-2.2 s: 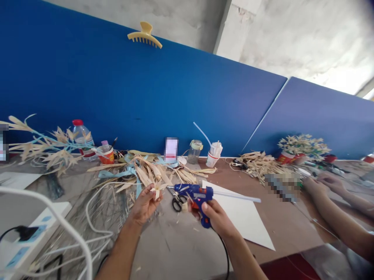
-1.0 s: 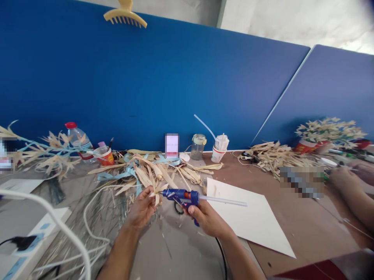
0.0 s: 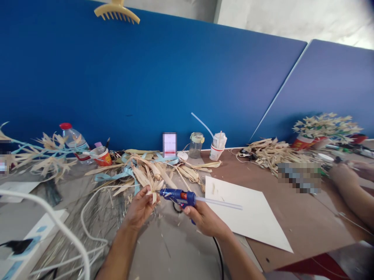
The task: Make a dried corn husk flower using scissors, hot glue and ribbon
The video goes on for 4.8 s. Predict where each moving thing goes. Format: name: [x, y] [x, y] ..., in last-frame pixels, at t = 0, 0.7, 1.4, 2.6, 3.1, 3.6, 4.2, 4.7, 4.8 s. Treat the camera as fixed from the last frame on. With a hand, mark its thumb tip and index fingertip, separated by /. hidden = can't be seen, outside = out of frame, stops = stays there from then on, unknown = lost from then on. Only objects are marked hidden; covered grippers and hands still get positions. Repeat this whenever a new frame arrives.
blue hot glue gun: [181, 198] [180, 199] [182, 197] [194, 188] [220, 191] [222, 200] stops
corn husk flower on wire stem: [154, 192] [153, 192] [152, 191] [148, 184] [149, 185] [152, 189] [155, 188] stops
right hand: [182, 206]/[183, 214] [182, 207]/[181, 214] [183, 205]/[186, 215] [192, 196]/[190, 201] [217, 197]/[221, 191] [185, 198]/[179, 191] [157, 195]/[149, 197] [157, 195]/[156, 189] [157, 195]/[157, 191]

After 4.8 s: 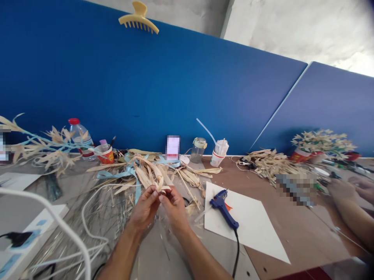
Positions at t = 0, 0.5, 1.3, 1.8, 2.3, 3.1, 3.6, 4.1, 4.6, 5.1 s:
corn husk flower on wire stem: [160, 188] [162, 191] [140, 178] [136, 181] [130, 183] [136, 180] [143, 182] [145, 185] [166, 187] [168, 191]
long light blue ribbon: [127, 171] [127, 171] [127, 171] [127, 171] [127, 171] [159, 104] [168, 145] [175, 175] [171, 188] [185, 179]
left hand: [159, 192]/[157, 190] [161, 194]/[160, 192] [144, 184]/[145, 182] [144, 186]/[144, 186] [140, 184]/[141, 187] [143, 184]/[145, 188] [148, 186]/[150, 187] [151, 188]/[154, 192] [164, 191]/[164, 192] [171, 197]/[172, 197]
right hand: [160, 196]/[160, 192] [161, 195]/[161, 194] [179, 185]/[178, 181] [168, 175]/[165, 172] [149, 156]/[146, 156] [195, 55]/[174, 72] unknown

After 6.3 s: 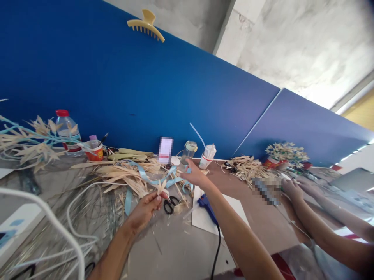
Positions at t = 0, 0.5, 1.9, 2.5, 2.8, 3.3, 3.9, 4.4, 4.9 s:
corn husk flower on wire stem: [161, 187] [154, 185] [153, 182] [164, 192] [163, 189] [163, 186] [163, 188] [158, 185] [158, 185]
long light blue ribbon: [173, 181] [171, 181] [172, 180] [175, 179] [175, 179] [176, 179] [176, 179] [173, 190] [172, 197]
left hand: [163, 196]/[167, 197] [153, 186]/[158, 190] [153, 187]/[150, 187] [162, 195]/[160, 199] [160, 193]/[158, 196] [163, 192]/[161, 190] [163, 193]/[161, 194] [158, 190]/[154, 191] [158, 190]/[155, 192]
right hand: [180, 174]/[182, 161] [168, 196]/[164, 196] [166, 195]/[161, 191] [166, 191]/[164, 202] [162, 202]/[163, 203] [169, 193]/[167, 195] [166, 195]/[165, 197] [182, 181]/[180, 180] [211, 206]/[217, 204]

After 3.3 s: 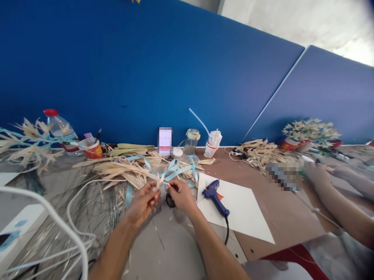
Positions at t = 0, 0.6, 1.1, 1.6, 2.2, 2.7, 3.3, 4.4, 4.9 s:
blue hot glue gun: [213, 194] [213, 194] [213, 194] [213, 194] [213, 192] [232, 186] [240, 194] [179, 199] [173, 202]
corn husk flower on wire stem: [161, 181] [161, 182] [155, 180] stops
long light blue ribbon: [174, 173] [174, 173] [171, 185] [169, 192] [169, 192] [169, 190] [168, 190] [169, 175] [170, 175]
white paper sheet: [233, 206] [233, 206] [233, 206] [233, 206] [233, 206] [225, 197] [222, 212] stops
left hand: [160, 188]/[159, 186] [161, 189]/[159, 189] [156, 185]/[153, 187] stops
right hand: [168, 187]/[167, 190] [165, 190]/[165, 192] [182, 174]/[180, 173] [217, 198]/[223, 196] [217, 201]/[219, 197] [230, 193]/[232, 188] [245, 205]/[231, 189] [173, 211]/[175, 203] [168, 212]/[169, 209]

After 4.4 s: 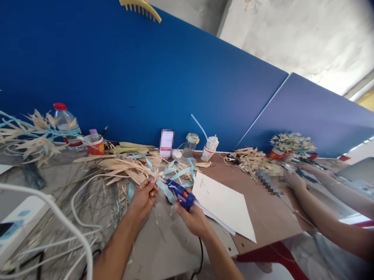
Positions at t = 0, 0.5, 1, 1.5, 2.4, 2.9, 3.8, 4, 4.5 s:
blue hot glue gun: [181, 195] [175, 198] [174, 198] [175, 198] [175, 199] [174, 201] [173, 199] [170, 200] [202, 192]
right hand: [176, 205]/[177, 198] [172, 206]/[173, 203] [170, 208]/[171, 206] [173, 207]/[173, 206] [172, 208]/[174, 206] [171, 209]/[173, 209] [171, 208]/[172, 205] [169, 208]/[170, 205] [199, 198]/[201, 193]

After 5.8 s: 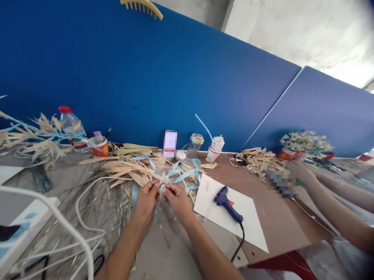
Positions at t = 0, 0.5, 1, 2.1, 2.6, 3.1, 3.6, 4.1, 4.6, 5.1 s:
corn husk flower on wire stem: [163, 179] [170, 179] [175, 182] [169, 185] stops
left hand: [162, 182]/[162, 182] [164, 190]/[168, 185] [166, 191]/[174, 185] [170, 190]/[170, 188] [170, 190]/[168, 189] [168, 189]/[164, 188] [168, 189]/[164, 188] [169, 190]/[165, 188] [167, 189]/[163, 187] [165, 193]/[165, 185]
right hand: [163, 188]/[159, 191] [168, 187]/[166, 192] [172, 184]/[173, 190] [170, 190]/[168, 194] [169, 191]/[166, 194] [167, 192]/[165, 196] [168, 191]/[168, 198] [170, 187]/[171, 197] [171, 189]/[172, 195] [172, 190]/[173, 194]

